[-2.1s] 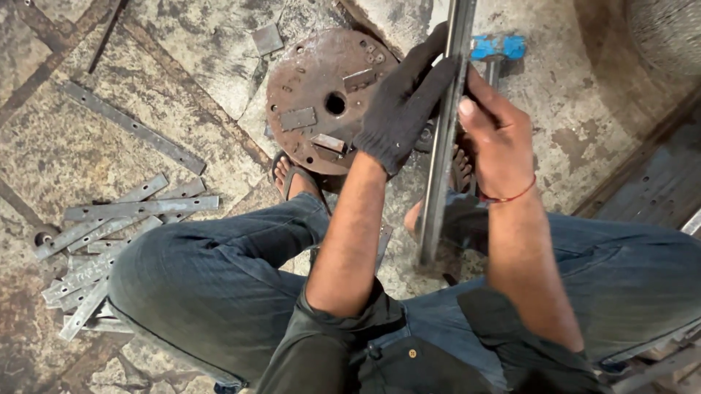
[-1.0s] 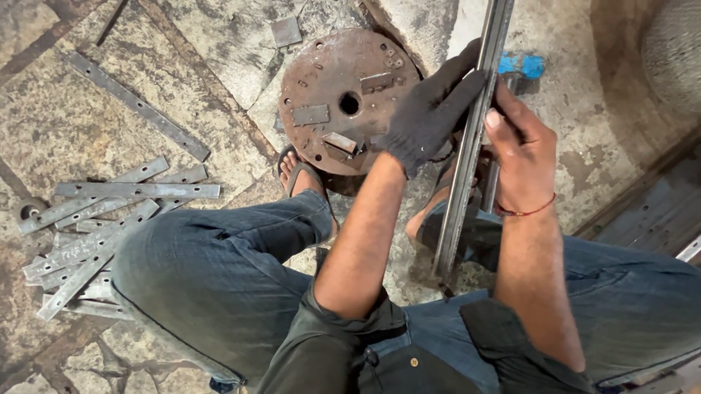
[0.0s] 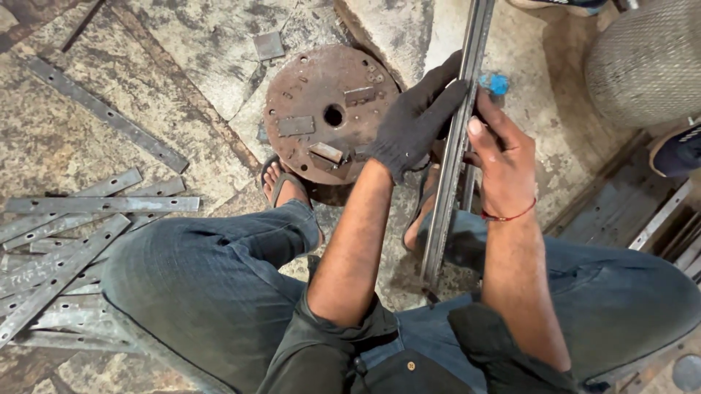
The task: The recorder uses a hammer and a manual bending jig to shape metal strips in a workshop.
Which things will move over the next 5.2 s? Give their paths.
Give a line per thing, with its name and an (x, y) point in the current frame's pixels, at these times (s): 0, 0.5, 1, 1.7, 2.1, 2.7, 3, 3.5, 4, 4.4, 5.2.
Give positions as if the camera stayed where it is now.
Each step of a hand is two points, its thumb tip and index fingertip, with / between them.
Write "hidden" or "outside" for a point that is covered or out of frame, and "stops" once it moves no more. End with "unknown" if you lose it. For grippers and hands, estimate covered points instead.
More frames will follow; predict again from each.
blue-headed hammer: (489, 94) (489, 94) (489, 94) (489, 94) (489, 94) (489, 94) (486, 99) (495, 45) (466, 79) (469, 90) (472, 48)
flat metal strip with holes: (461, 137) (458, 143) (457, 141) (450, 125) (446, 120) (433, 107) (434, 94) (434, 87) (437, 93) (448, 70) (437, 88)
long steel straightedge bar: (452, 142) (462, 145) (449, 149) (473, 127) (430, 163) (449, 132) (484, 233) stops
left hand: (463, 89)/(461, 54) (459, 88)/(456, 55) (457, 86)/(452, 52) (441, 126)/(430, 111) (402, 194)/(393, 190) (420, 166)/(423, 178) (424, 136)/(425, 147) (425, 123)/(422, 143) (429, 118)/(424, 134) (434, 117)/(430, 138) (425, 154)/(423, 176)
right hand: (474, 127)/(479, 98) (472, 124)/(474, 94) (471, 122)/(473, 91) (444, 134)/(461, 105) (433, 132)/(453, 109) (440, 107)/(459, 91) (466, 144)/(487, 143) (477, 106)/(471, 121) (458, 129)/(461, 135) (455, 138)/(454, 162) (457, 97)/(451, 122)

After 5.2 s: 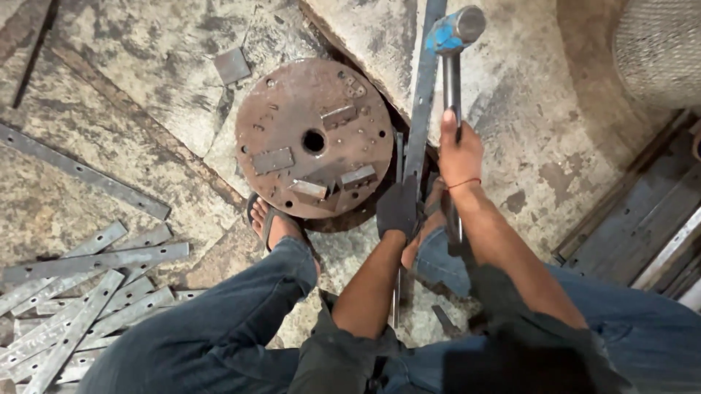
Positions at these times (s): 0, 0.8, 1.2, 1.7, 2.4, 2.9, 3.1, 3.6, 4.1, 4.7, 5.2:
blue-headed hammer: (452, 90) (453, 70) (488, 128) (494, 141) stops
flat metal strip with holes: (423, 98) (420, 117) (427, 119) (451, 103) (469, 96) (470, 94) (461, 104) (448, 105) (459, 103) (476, 104) (456, 97)
left hand: (412, 180)/(413, 200) (410, 209)/(405, 213) (422, 199)/(416, 202) (465, 151)/(468, 157) (516, 156)/(487, 128) (520, 157)/(486, 134) (476, 154)/(471, 149) (459, 150)/(476, 153) (481, 140)/(474, 143) (530, 163)/(488, 163) (426, 125)/(449, 148)
right hand: (446, 115)/(442, 137) (453, 81)/(450, 115) (483, 146)/(501, 152) (483, 142)/(457, 151) (478, 148)/(446, 139) (487, 147)/(459, 144) (494, 144)/(468, 136) (470, 158)/(478, 132) (481, 149)/(470, 135) (502, 146)/(460, 132) (456, 148)/(457, 140)

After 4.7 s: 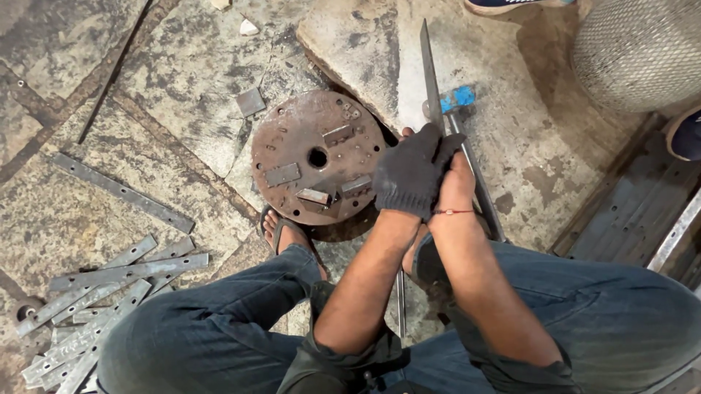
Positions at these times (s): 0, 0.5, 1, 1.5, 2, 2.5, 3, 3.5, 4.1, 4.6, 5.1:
flat metal strip with holes: (436, 113) (424, 111) (273, 144) (106, 297) stops
long steel straightedge bar: (401, 298) (401, 298) (401, 298) (401, 298) (401, 298) (401, 298) (401, 298) (416, 234) (412, 244) (423, 175) (487, 233)
flat metal strip with holes: hidden hidden hidden hidden hidden (681, 222) (649, 212) (625, 181) (493, 146) (486, 147) (494, 158)
left hand: (461, 138)/(435, 146) (397, 132)/(419, 150) (352, 172)/(367, 172) (383, 173)/(397, 177) (384, 198)/(398, 201) (402, 184)/(417, 194) (400, 184)/(416, 194) (419, 217)/(401, 223) (414, 237)/(403, 235) (422, 171)/(414, 160) (443, 131)/(459, 129)
right hand: (452, 138)/(418, 131) (421, 147)/(426, 144) (306, 169)/(306, 160) (301, 199)/(301, 181) (612, 179)/(634, 156) (611, 248)/(667, 260) (610, 248)/(643, 253) (666, 229)/(670, 221) (493, 213)/(496, 205) (479, 209)/(494, 188) (485, 214)/(496, 203)

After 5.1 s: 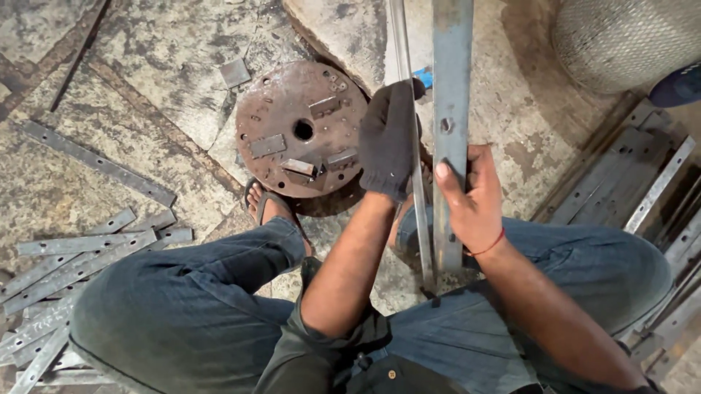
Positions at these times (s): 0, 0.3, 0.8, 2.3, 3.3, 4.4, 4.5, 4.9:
long steel straightedge bar: (413, 137) (427, 142) (429, 151) (434, 152) (433, 151) (433, 148) (433, 150) (434, 154)
left hand: (401, 85)/(418, 87) (418, 93)/(430, 92) (422, 93)/(431, 92) (430, 96)/(436, 97) (420, 96)/(433, 112) (419, 95)/(431, 107) (419, 96)/(428, 103) (418, 98)/(425, 98)

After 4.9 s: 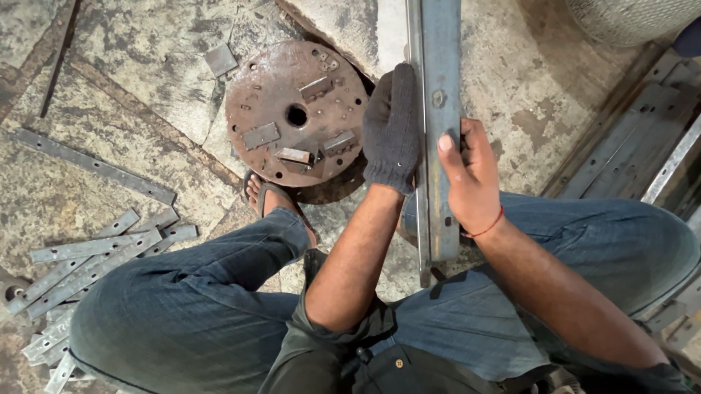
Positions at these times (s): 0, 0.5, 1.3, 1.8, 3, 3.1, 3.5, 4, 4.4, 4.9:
long steel straightedge bar: (421, 137) (419, 134) (407, 132) (423, 134) (426, 140) (426, 138) (409, 132) (412, 135) (421, 137) (424, 139)
flat metal strip with holes: (442, 106) (441, 102) (464, 98) (449, 108) (451, 112) (451, 111) (467, 110) (441, 116) stops
left hand: (403, 76)/(413, 75) (405, 76)/(417, 77) (395, 71)/(409, 70) (418, 77)/(427, 80) (423, 79)/(431, 78) (423, 78)/(431, 79) (399, 70)/(411, 69) (402, 76)/(414, 80) (415, 82)/(425, 81) (418, 84)/(426, 79)
right hand: (444, 140)/(442, 134) (434, 145)/(441, 135) (454, 132)/(454, 114) (452, 135)/(457, 123) (449, 137)/(456, 120) (440, 138)/(456, 118) (459, 136)/(460, 110) (448, 135)/(444, 144) (452, 133)/(449, 150) (455, 132)/(449, 151)

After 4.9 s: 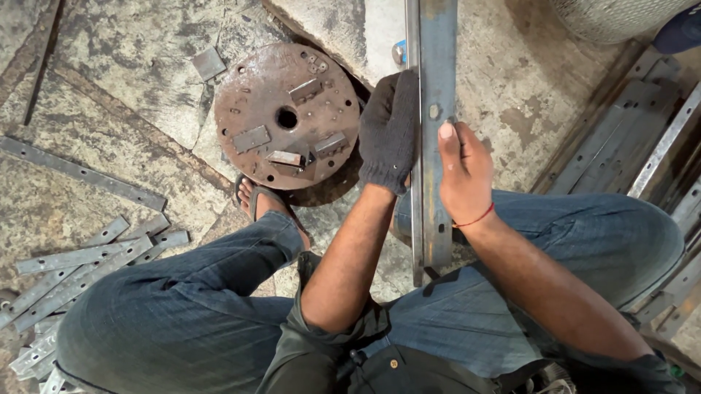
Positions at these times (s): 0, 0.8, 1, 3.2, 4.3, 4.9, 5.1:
blue-headed hammer: (400, 51) (400, 51) (400, 51) (400, 51) (400, 51) (434, 82) (413, 94)
long steel straightedge bar: (416, 137) (416, 146) (415, 146) hidden (401, 248) hidden hidden
flat metal strip with holes: (438, 113) (439, 115) (437, 116) (372, 97) (348, 106) stops
right hand: (447, 129)/(442, 148) (446, 129)/(442, 149) (441, 131)/(434, 148) (385, 131)/(390, 137) (477, 70)/(524, 45) (463, 115)/(484, 114) (446, 124)/(453, 138)

